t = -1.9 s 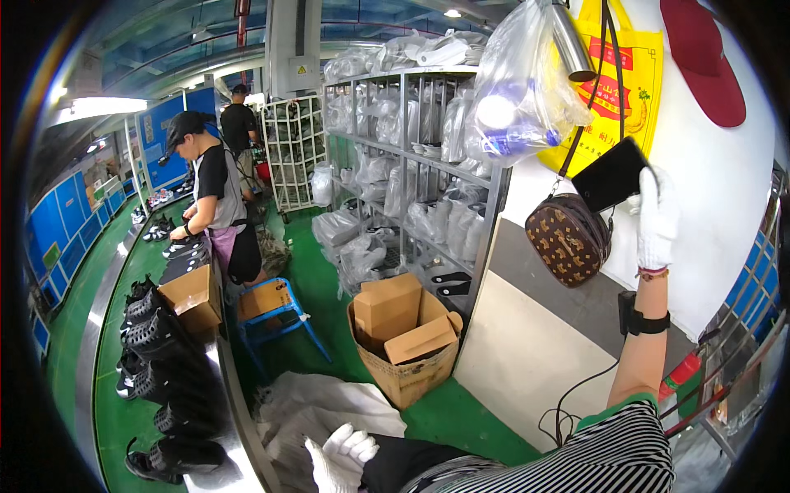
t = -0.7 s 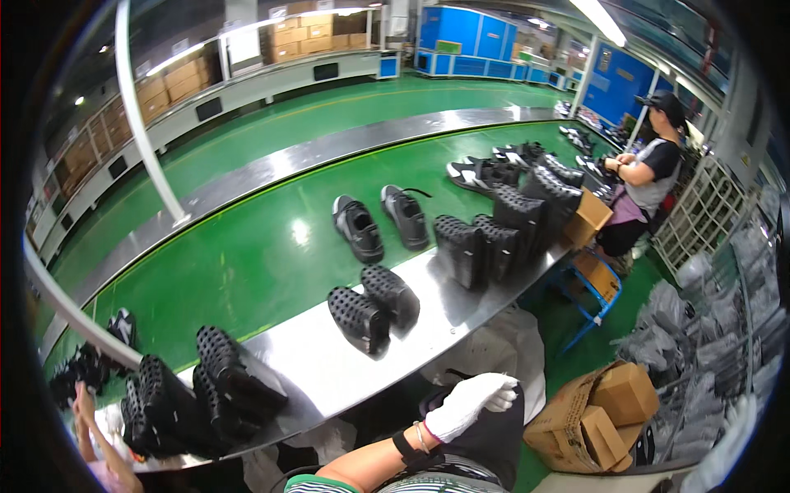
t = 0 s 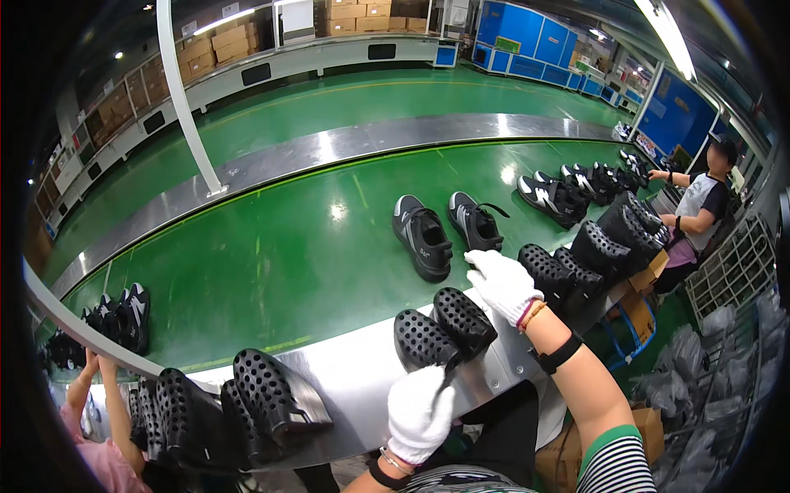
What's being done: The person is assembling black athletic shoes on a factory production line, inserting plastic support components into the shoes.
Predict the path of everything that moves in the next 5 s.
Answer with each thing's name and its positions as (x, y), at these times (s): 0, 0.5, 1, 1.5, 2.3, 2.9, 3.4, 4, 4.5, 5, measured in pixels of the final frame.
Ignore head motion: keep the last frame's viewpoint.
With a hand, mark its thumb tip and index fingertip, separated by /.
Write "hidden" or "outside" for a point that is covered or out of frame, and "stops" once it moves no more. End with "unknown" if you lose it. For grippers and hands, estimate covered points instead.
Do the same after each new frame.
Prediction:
short stack of black perforated inserts: (426, 343) (383, 351) (335, 373) (342, 379) stops
short stack of black perforated inserts: (464, 319) (452, 326) (523, 319) (529, 318) (530, 325) (530, 330) (530, 330) (525, 332) stops
black and grey athletic shoe: (422, 237) (422, 237) (422, 237) (422, 237) (422, 237) (413, 297) (434, 353) (404, 341) stops
black and grey athletic shoe: (475, 224) (475, 224) (475, 224) (475, 224) (475, 224) (465, 279) (503, 337) (496, 341) (473, 342) (467, 335)
black perforated plastic shoe insert: hidden hidden hidden hidden hidden hidden hidden (523, 320) (536, 311) (476, 395)
left hand: (447, 391)/(441, 371) (434, 371)/(425, 358) (378, 387)/(378, 386) (432, 419)/(425, 404) (438, 416)/(438, 399) (432, 406)/(427, 392) (419, 411)/(411, 405) (500, 387)/(499, 366) (510, 395)/(492, 359) (469, 365)/(432, 345)
right hand: (468, 273)/(467, 257) (443, 328)/(440, 302) (507, 337)/(510, 331) (506, 339)/(509, 331) (428, 256)/(435, 235) (416, 297)/(422, 294) (467, 408)/(470, 378) (536, 344)/(527, 331) (556, 351)/(552, 337) (474, 417)/(488, 373)

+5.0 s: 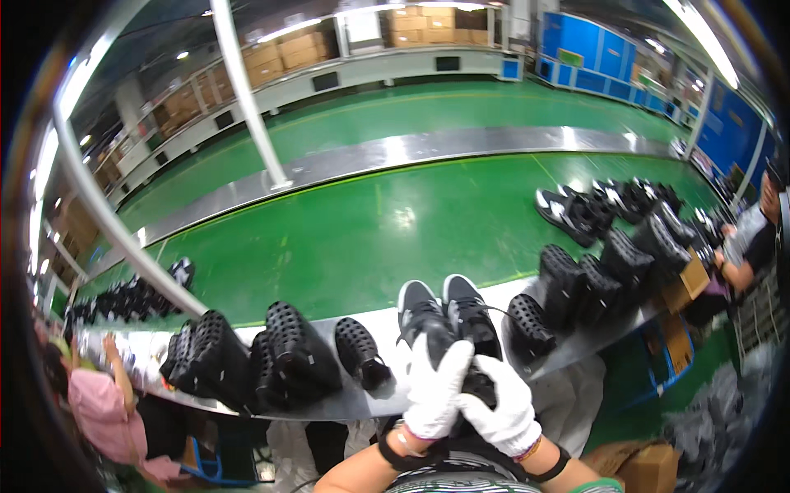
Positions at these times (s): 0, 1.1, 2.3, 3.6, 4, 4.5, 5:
black and grey athletic shoe: (470, 323) (480, 339) (467, 344) (473, 329) (474, 312) stops
black perforated plastic shoe insert: (467, 380) (488, 358) hidden hidden hidden hidden hidden
black perforated plastic shoe insert: hidden hidden hidden hidden (355, 346) (355, 340) (410, 390)
left hand: (464, 349)/(440, 329) (473, 334)/(463, 331) (467, 362)/(468, 355) (450, 374)/(445, 358) (377, 389)/(365, 369) (376, 400)/(344, 382) (398, 385)/(399, 376)
right hand: (459, 400)/(480, 359) (485, 370)/(494, 342) (475, 364)/(485, 351) (478, 381)/(487, 364) (394, 372)/(384, 356) (398, 372)/(393, 358) (425, 428)/(437, 382)

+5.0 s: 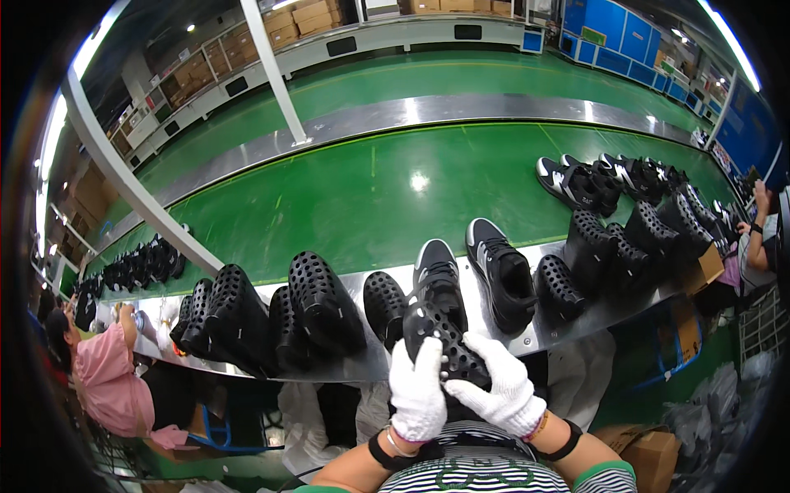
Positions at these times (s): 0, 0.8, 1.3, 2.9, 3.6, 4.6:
black and grey athletic shoe: (438, 286) (447, 296) (465, 301) (473, 325) (466, 311) (460, 281)
black perforated plastic shoe insert: (442, 346) (526, 334) (488, 325) hidden hidden hidden
left hand: (430, 340)/(430, 331) (465, 313)/(454, 282) (486, 315)/(483, 303) (455, 355)/(457, 333) (456, 320)/(449, 291) (452, 316)/(439, 296)
right hand: (455, 388)/(471, 338) (538, 344)/(552, 317) (482, 335)/(502, 310) (496, 319)/(491, 308) (487, 325)/(495, 312) (483, 330)/(482, 309)

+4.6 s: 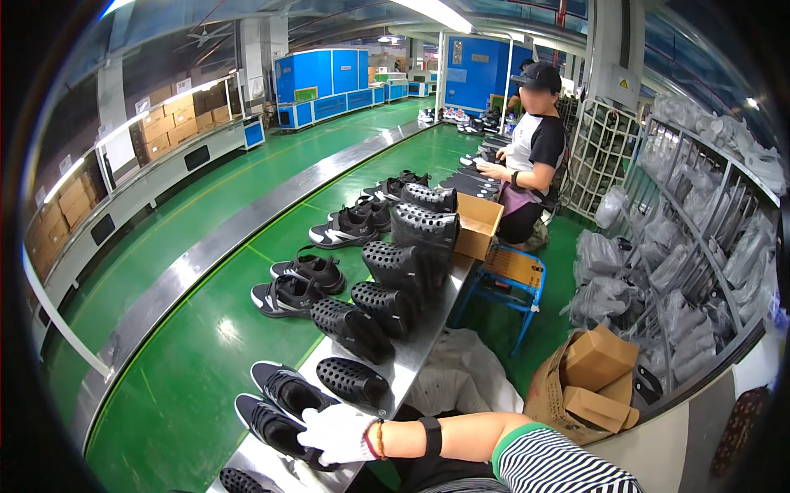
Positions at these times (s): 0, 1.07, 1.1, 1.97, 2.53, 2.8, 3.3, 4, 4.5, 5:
short stack of black perforated inserts: (353, 382) (353, 382) (353, 382) (353, 382) (353, 382) (353, 382) (350, 384) (345, 386) (323, 407) (323, 407)
black and grey athletic shoe: (281, 429) (267, 433) (262, 435) (161, 427) stops
black and grey athletic shoe: (296, 394) (278, 396) (274, 397) (171, 394) stops
black and grey athletic shoe: (289, 299) (289, 299) (289, 299) (289, 299) (266, 311) (236, 337) (236, 442) (266, 454) (261, 464) (248, 476)
black and grey athletic shoe: (309, 275) (309, 275) (309, 275) (309, 275) (276, 288) (259, 337) (253, 442) (281, 452) stops
black perforated plastic shoe insert: hidden hidden hidden hidden hidden hidden hidden (344, 379) (313, 405) (314, 465)
left hand: (298, 462)/(279, 453) (326, 473)/(302, 463) (326, 473)/(302, 463) (338, 474)/(316, 462) (354, 474)/(336, 461) (350, 473)/(335, 461) (340, 488)/(300, 483) (327, 471)/(319, 462) (328, 487)/(264, 452) (308, 470)/(278, 452)
right hand: (325, 458)/(310, 442) (319, 457)/(310, 438) (315, 454)/(307, 437) (214, 324)/(218, 321) (287, 286)/(285, 282) (254, 317)/(261, 313) (269, 416)/(269, 403) (375, 384)/(360, 380) (365, 439)/(348, 431) (345, 480)/(327, 449)

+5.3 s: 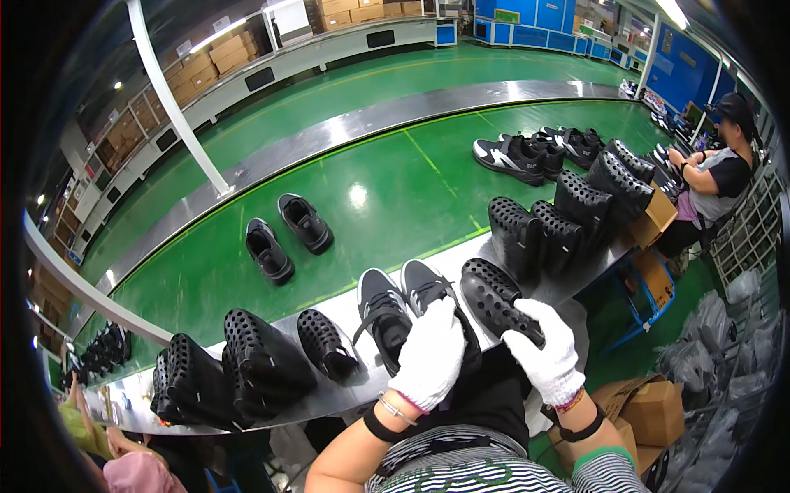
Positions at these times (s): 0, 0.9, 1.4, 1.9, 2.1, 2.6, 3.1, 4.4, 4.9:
black and grey athletic shoe: (433, 302) (440, 317) (439, 318) (433, 311) (433, 308) (436, 310) (431, 331) (429, 302) (416, 285)
black perforated plastic shoe insert: (499, 301) (455, 342) (456, 344) (444, 324) (438, 316) hidden hidden hidden hidden
left hand: (463, 343)/(453, 312) (434, 315)/(440, 304) (433, 300)/(438, 295) (431, 295)/(433, 288) (436, 295)/(436, 291) (442, 301)/(439, 300) (425, 341)/(429, 320) (417, 348)/(409, 325) (352, 380)/(324, 363)
right hand: (508, 337)/(519, 306) (467, 350)/(474, 318) (468, 354)/(480, 323) (453, 337)/(466, 318) (441, 326)/(450, 308) (432, 323)/(444, 293) (444, 341)/(446, 325) (451, 307)/(444, 282) (377, 378)/(375, 367)

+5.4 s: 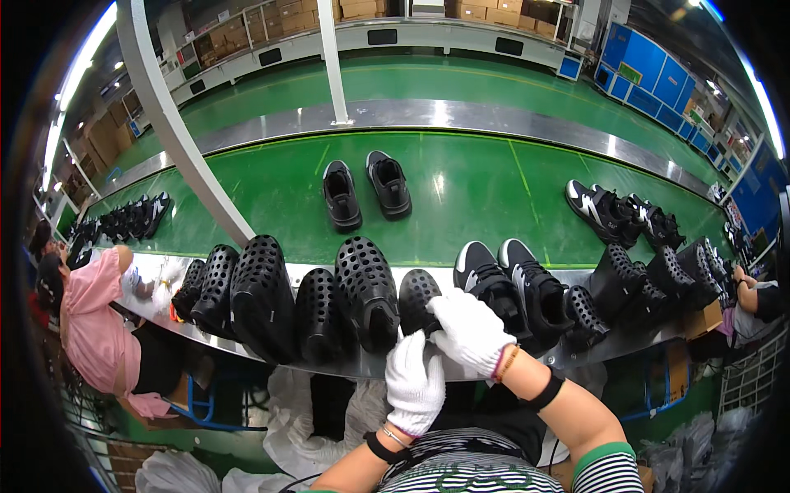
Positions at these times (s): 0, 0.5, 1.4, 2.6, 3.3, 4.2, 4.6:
black and grey athletic shoe: (490, 287) (490, 287) (486, 295) (499, 330) (510, 340) (502, 339) (495, 292)
black perforated plastic shoe insert: (420, 298) (454, 329) (568, 350) (515, 344) hidden hidden hidden
left hand: (433, 358)/(420, 334) (439, 360)/(404, 327) (508, 330)/(502, 309) (509, 342)/(514, 330) (500, 370)/(509, 347) (490, 380)/(479, 348) (490, 315)/(475, 287)
right hand: (435, 331)/(440, 313) (479, 379)/(480, 363) (571, 368)/(583, 340) (507, 357)/(526, 324) (531, 339)/(528, 328) (563, 333)/(566, 314) (519, 355)/(519, 314)

